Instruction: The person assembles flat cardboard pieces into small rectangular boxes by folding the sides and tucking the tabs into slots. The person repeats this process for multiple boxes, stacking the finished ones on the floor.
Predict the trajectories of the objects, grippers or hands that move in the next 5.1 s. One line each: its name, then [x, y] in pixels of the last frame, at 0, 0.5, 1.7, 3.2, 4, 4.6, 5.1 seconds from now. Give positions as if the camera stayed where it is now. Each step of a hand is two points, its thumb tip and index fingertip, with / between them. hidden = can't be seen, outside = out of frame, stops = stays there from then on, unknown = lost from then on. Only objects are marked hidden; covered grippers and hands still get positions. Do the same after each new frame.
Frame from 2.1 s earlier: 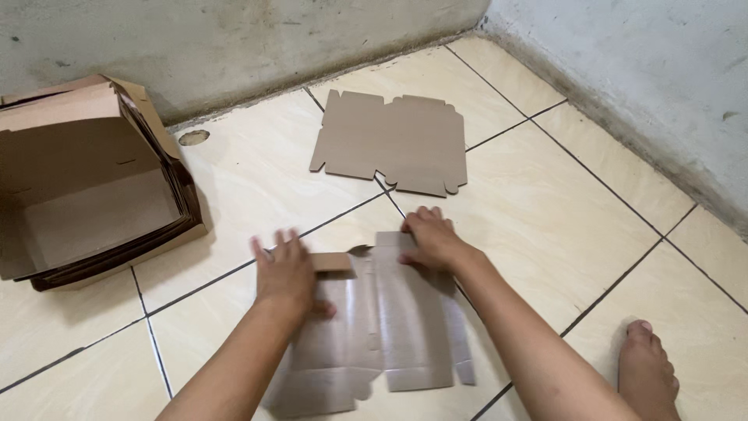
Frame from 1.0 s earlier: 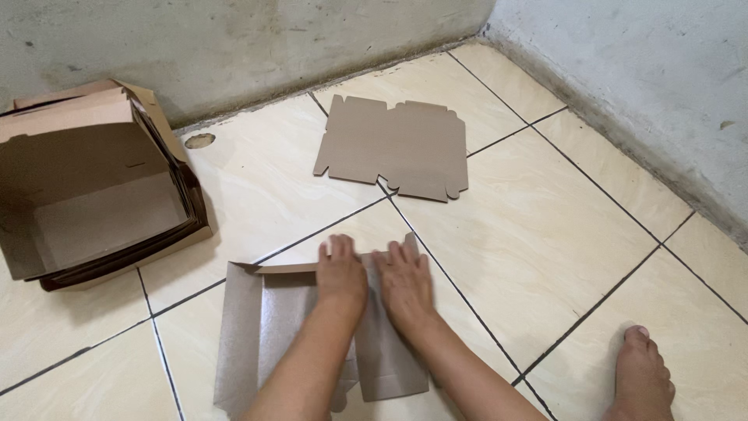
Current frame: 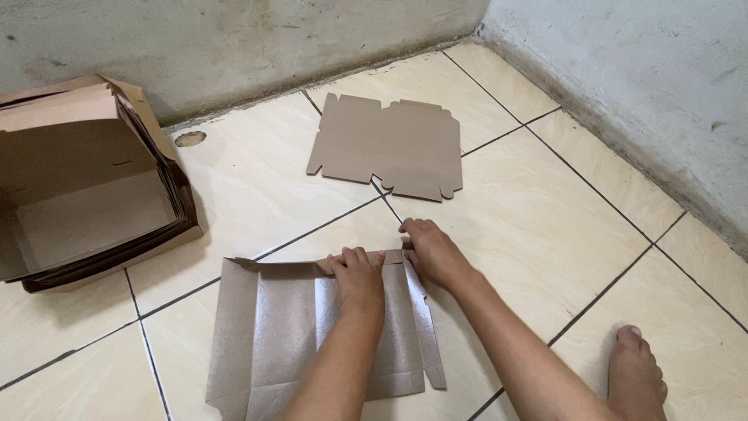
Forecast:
brown cardboard box blank: [321, 331] [326, 333] [411, 276] [415, 279] [402, 296] [373, 299] [371, 302]
left hand: [368, 299]/[380, 250] [371, 291]/[374, 252] [339, 299]/[321, 260] [345, 299]/[322, 243] [344, 290]/[330, 254] [350, 273]/[351, 247] [347, 278]/[358, 243]
right hand: [405, 253]/[403, 234] [430, 270]/[414, 252] [324, 235]/[317, 230] [354, 242]/[348, 229] [391, 250]/[377, 239] [367, 262]/[385, 227] [376, 265]/[370, 256]

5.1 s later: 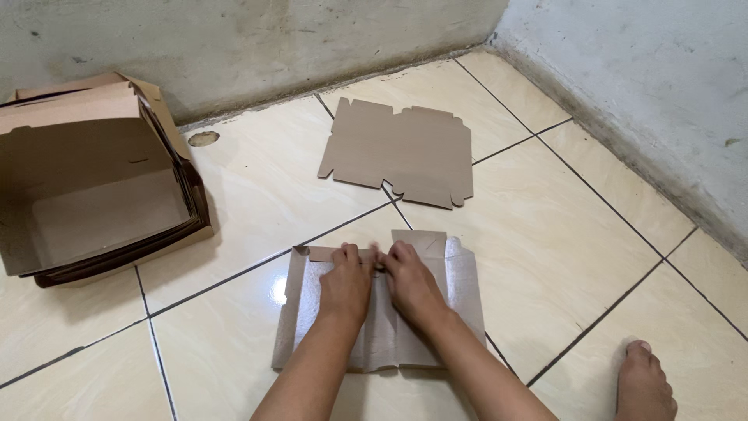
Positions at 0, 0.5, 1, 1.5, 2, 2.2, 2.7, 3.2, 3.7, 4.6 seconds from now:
brown cardboard box blank: [380, 306] [370, 314] [367, 318] [362, 319] [349, 313] [336, 309] [334, 308] [333, 305] [330, 306] [384, 185]
left hand: [356, 282]/[369, 247] [359, 284]/[361, 257] [359, 288]/[367, 255] [360, 287]/[383, 259] [375, 290]/[371, 254] [364, 288]/[360, 252] [364, 286]/[361, 248] [365, 285]/[360, 248] [351, 274]/[328, 249] [441, 216]/[445, 223]
right hand: [387, 270]/[380, 260] [399, 267]/[404, 235] [407, 284]/[398, 273] [416, 281]/[405, 260] [426, 266]/[423, 231] [410, 265]/[414, 239] [416, 271]/[407, 259] [455, 276]/[433, 258] [420, 254]/[433, 240] [484, 253]/[471, 240]

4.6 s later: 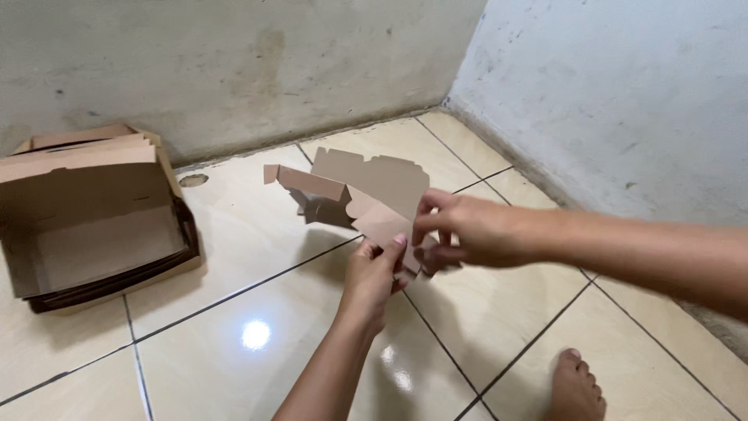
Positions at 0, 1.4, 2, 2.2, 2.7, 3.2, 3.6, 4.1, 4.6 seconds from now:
brown cardboard box blank: [354, 213] [353, 236] [329, 238] [324, 263] [327, 261] [340, 280] [365, 269] [362, 294] [400, 304]
left hand: [399, 237]/[404, 244] [389, 257]/[389, 267] [382, 241]/[388, 250] [374, 228]/[383, 235] [383, 223]/[386, 234] [386, 222]/[390, 228] [422, 239]/[414, 243] [423, 260]/[419, 266] [403, 241]/[402, 236]
right hand: [427, 259]/[419, 252] [413, 258]/[428, 264] [400, 235]/[402, 219] [405, 241]/[405, 208] [417, 226]/[410, 197] [425, 222]/[407, 194] [433, 206]/[429, 196] [409, 190]/[412, 173] [410, 227]/[414, 221]

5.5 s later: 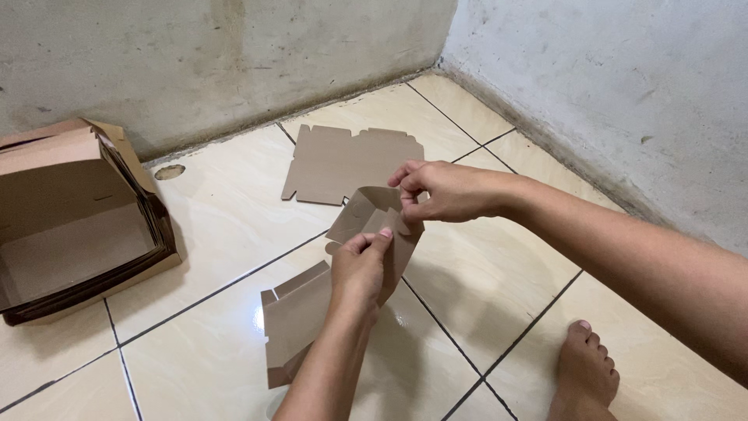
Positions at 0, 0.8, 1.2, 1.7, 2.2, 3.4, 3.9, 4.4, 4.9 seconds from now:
brown cardboard box blank: [339, 281] [355, 279] [382, 278] [367, 265] [374, 255] [394, 270] [412, 256] [356, 199] [383, 217]
left hand: [387, 226]/[393, 243] [378, 209]/[383, 221] [357, 202]/[358, 205] [356, 211]/[350, 204] [365, 215]/[369, 223] [419, 222]/[406, 218] [348, 200]/[334, 176] [278, 226]/[289, 229] [369, 215]/[362, 222]
right hand: [409, 218]/[428, 220] [388, 194]/[389, 195] [377, 217]/[368, 190] [394, 250]/[392, 237] [397, 222]/[411, 229] [406, 207]/[389, 191] [407, 189]/[400, 185] [401, 234]/[394, 220] [401, 205]/[413, 198]

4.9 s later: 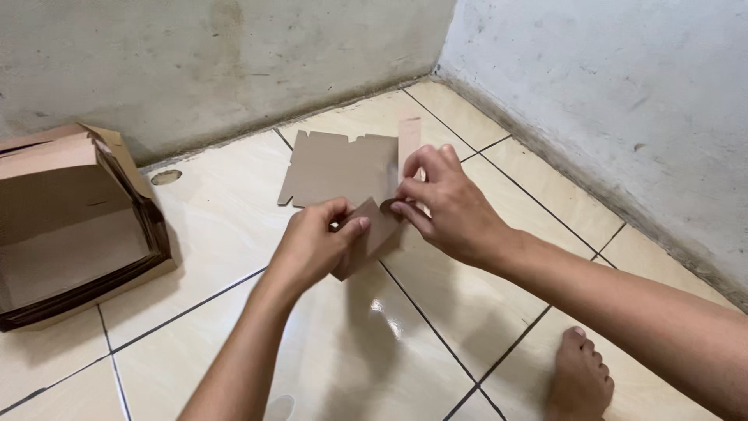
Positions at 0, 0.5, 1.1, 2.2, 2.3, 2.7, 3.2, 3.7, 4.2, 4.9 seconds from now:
brown cardboard box blank: [376, 222] [370, 239] [358, 235] [357, 237] [356, 241] [343, 229] [360, 250] [383, 218] [379, 223] [373, 240]
left hand: [362, 220]/[356, 227] [375, 245]/[374, 258] [368, 231]/[372, 247] [361, 235]/[364, 248] [344, 226]/[366, 240] [299, 246]/[291, 240] [316, 238]/[315, 230] [287, 241]/[330, 224] [286, 234]/[333, 214] [284, 236]/[317, 232]
right hand: [395, 210]/[406, 204] [381, 237]/[391, 243] [383, 233]/[381, 235] [381, 240]/[384, 234] [367, 242]/[374, 232] [393, 228]/[393, 208] [407, 213]/[426, 132] [432, 164]/[443, 164] [440, 157]/[450, 171] [430, 210]/[427, 221]

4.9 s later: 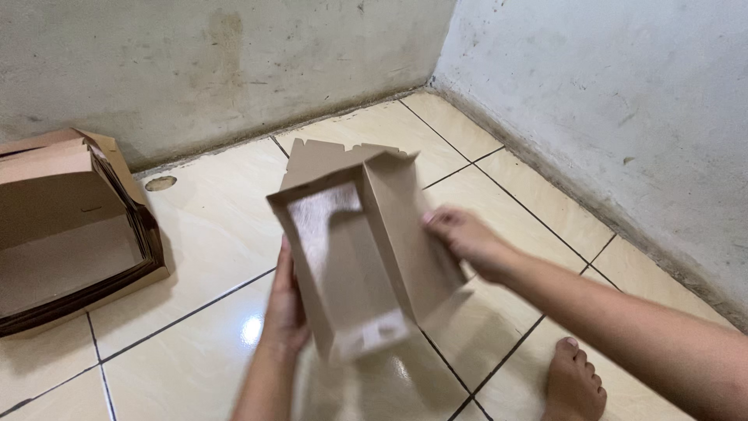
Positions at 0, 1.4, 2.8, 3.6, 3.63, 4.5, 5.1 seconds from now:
brown cardboard box blank: [372, 248] [309, 242] [305, 260] [304, 257] [307, 257] [296, 277] [354, 241]
left hand: [284, 244]/[317, 240] [356, 231]/[360, 231] [356, 261]/[368, 264] [355, 254]/[362, 250] [356, 254]/[361, 249] [375, 247]/[376, 246] [411, 307]/[398, 306]
right hand: [428, 219]/[425, 230] [381, 238]/[387, 235] [369, 252]/[379, 256] [369, 254]/[373, 252] [370, 255]/[375, 251] [382, 245]/[390, 240] [404, 181]/[405, 173]

